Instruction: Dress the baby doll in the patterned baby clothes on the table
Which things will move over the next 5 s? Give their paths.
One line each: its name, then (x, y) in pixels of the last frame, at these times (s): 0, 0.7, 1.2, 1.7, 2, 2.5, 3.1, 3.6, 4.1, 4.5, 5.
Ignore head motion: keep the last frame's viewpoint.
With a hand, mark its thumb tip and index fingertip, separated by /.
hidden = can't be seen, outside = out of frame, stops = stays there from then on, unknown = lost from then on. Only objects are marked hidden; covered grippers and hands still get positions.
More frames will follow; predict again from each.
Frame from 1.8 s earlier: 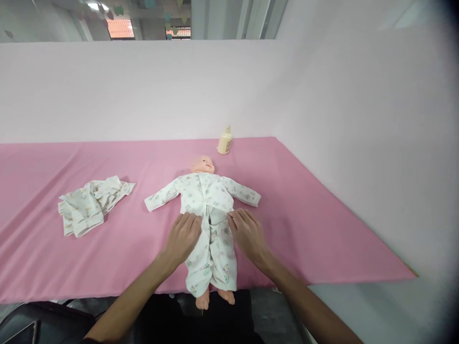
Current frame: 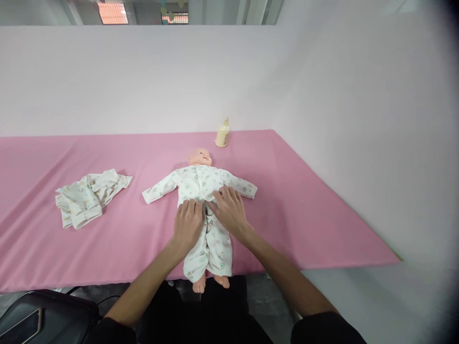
left hand: (199, 211)/(201, 208) (207, 193)/(204, 203) (196, 206)/(197, 215) (192, 194)/(188, 202) (188, 173)/(192, 172) (193, 176)/(195, 180) (192, 175)/(195, 176) (200, 170)/(201, 167) (200, 167)/(201, 169) (200, 168)/(203, 169) (196, 167)/(198, 168)
right hand: (211, 200)/(215, 199) (215, 194)/(216, 200) (214, 217)/(209, 216) (210, 205)/(210, 205) (197, 168)/(200, 168) (196, 169)/(194, 172) (197, 168)/(197, 170) (203, 165)/(206, 167) (203, 165)/(207, 168) (207, 165)/(213, 168) (204, 175)/(206, 178)

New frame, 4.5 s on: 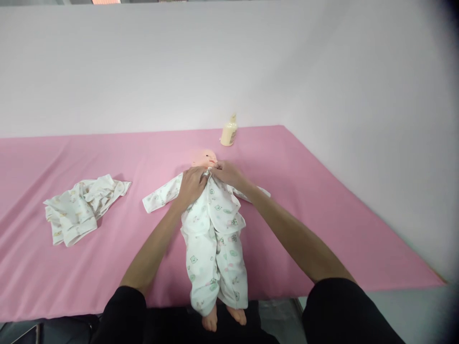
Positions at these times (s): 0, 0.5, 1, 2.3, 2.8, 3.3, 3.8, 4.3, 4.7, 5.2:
left hand: (205, 175)/(209, 175) (201, 174)/(203, 174) (199, 177)/(201, 178) (200, 183)/(204, 185) (202, 187)/(204, 189) (199, 191)/(199, 194) (205, 199)/(208, 202) (212, 199)/(206, 205) (207, 201)/(204, 207) (205, 201)/(202, 207)
right hand: (213, 170)/(220, 174) (211, 183)/(212, 187) (214, 186)/(210, 188) (222, 178)/(226, 187) (213, 198)/(212, 201) (221, 207)/(215, 206) (216, 198)/(220, 200) (218, 199)/(216, 203) (218, 206)/(224, 215) (217, 204)/(219, 213)

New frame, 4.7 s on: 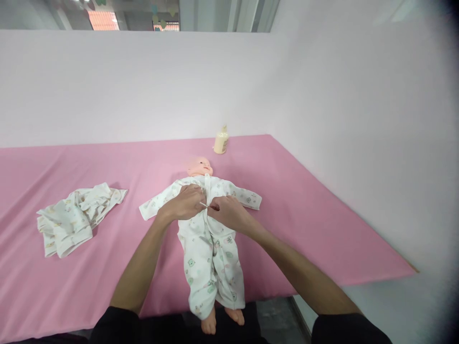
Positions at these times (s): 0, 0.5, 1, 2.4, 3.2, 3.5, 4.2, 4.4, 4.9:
white patterned baby jacket: (206, 202) (204, 202) (203, 202) (205, 202) (211, 196) (223, 189) (227, 193) (226, 193) (177, 206)
left hand: (203, 204)/(201, 211) (201, 204)/(198, 211) (201, 204)/(195, 209) (201, 206)/(198, 210) (187, 197)/(189, 201) (158, 186)/(158, 190) (156, 186)/(156, 186) (168, 187)/(164, 188) (176, 182)/(173, 182)
right hand: (213, 209)/(220, 217) (213, 207)/(214, 216) (216, 210)/(212, 213) (214, 210)/(218, 215) (234, 197)/(237, 204) (259, 176)/(262, 181) (252, 196)/(251, 193) (241, 196)/(240, 194) (194, 189)/(189, 187)

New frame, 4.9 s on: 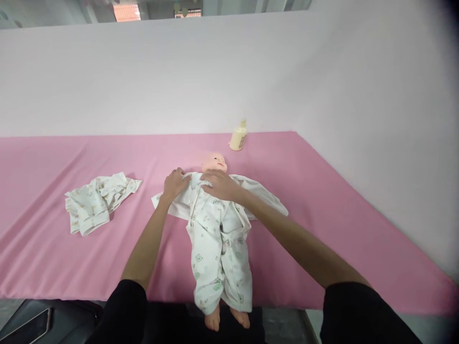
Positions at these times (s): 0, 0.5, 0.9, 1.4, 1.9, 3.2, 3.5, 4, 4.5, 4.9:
white patterned baby jacket: (188, 200) (181, 201) (180, 202) (178, 204) (177, 205) (179, 208) (176, 208) (177, 209) (259, 200) (259, 199)
left hand: (188, 175)/(185, 176) (180, 175)/(180, 179) (176, 178)/(173, 181) (179, 180)/(177, 182) (174, 185)/(169, 191) (167, 195)/(159, 199) (169, 192)/(170, 192) (171, 186)/(173, 188) (181, 186)/(175, 191) (196, 185)/(185, 185)
right hand: (206, 184)/(202, 182) (191, 194)/(184, 184) (200, 188)/(192, 179) (197, 188)/(192, 181) (191, 190)/(185, 177) (201, 182)/(197, 175) (198, 184)/(194, 176) (198, 184)/(196, 175) (283, 194)/(284, 202) (281, 193)/(278, 196)

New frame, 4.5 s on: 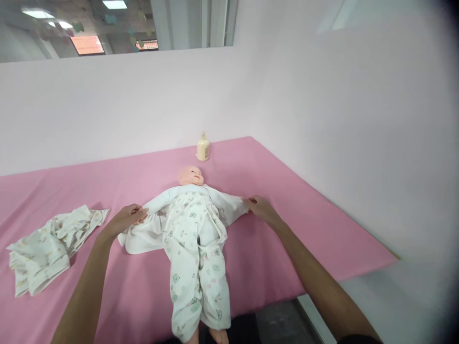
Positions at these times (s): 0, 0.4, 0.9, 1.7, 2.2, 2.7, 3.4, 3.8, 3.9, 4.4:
left hand: (148, 211)/(145, 216) (163, 206)/(154, 209) (163, 207)/(156, 210) (215, 197)/(210, 198) (218, 199)/(212, 197) (226, 211)/(211, 211) (221, 208)/(208, 209) (218, 201)/(214, 201) (215, 197)/(214, 197) (214, 199)/(218, 197)
right hand: (244, 199)/(248, 205) (243, 198)/(242, 201) (248, 192)/(247, 195) (249, 193)/(247, 193) (253, 196)/(249, 195) (250, 197)/(249, 196) (270, 191)/(270, 189) (249, 197)/(254, 198) (248, 198)/(251, 200) (264, 193)/(259, 190)

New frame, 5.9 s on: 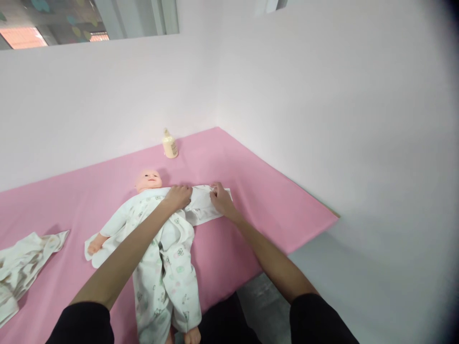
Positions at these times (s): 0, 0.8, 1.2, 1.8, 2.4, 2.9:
white patterned baby jacket: (203, 205) (205, 208) (205, 209) (207, 212) (210, 219) (208, 224)
left hand: (187, 198)/(189, 193) (190, 200)/(192, 192) (190, 199)/(195, 190) (193, 200)/(195, 194) (194, 201)/(195, 193) (197, 199)/(195, 189)
right hand: (214, 193)/(210, 186) (216, 191)/(214, 190) (204, 189)/(211, 198) (213, 194)/(220, 204) (221, 206)/(228, 216) (218, 213)/(226, 221)

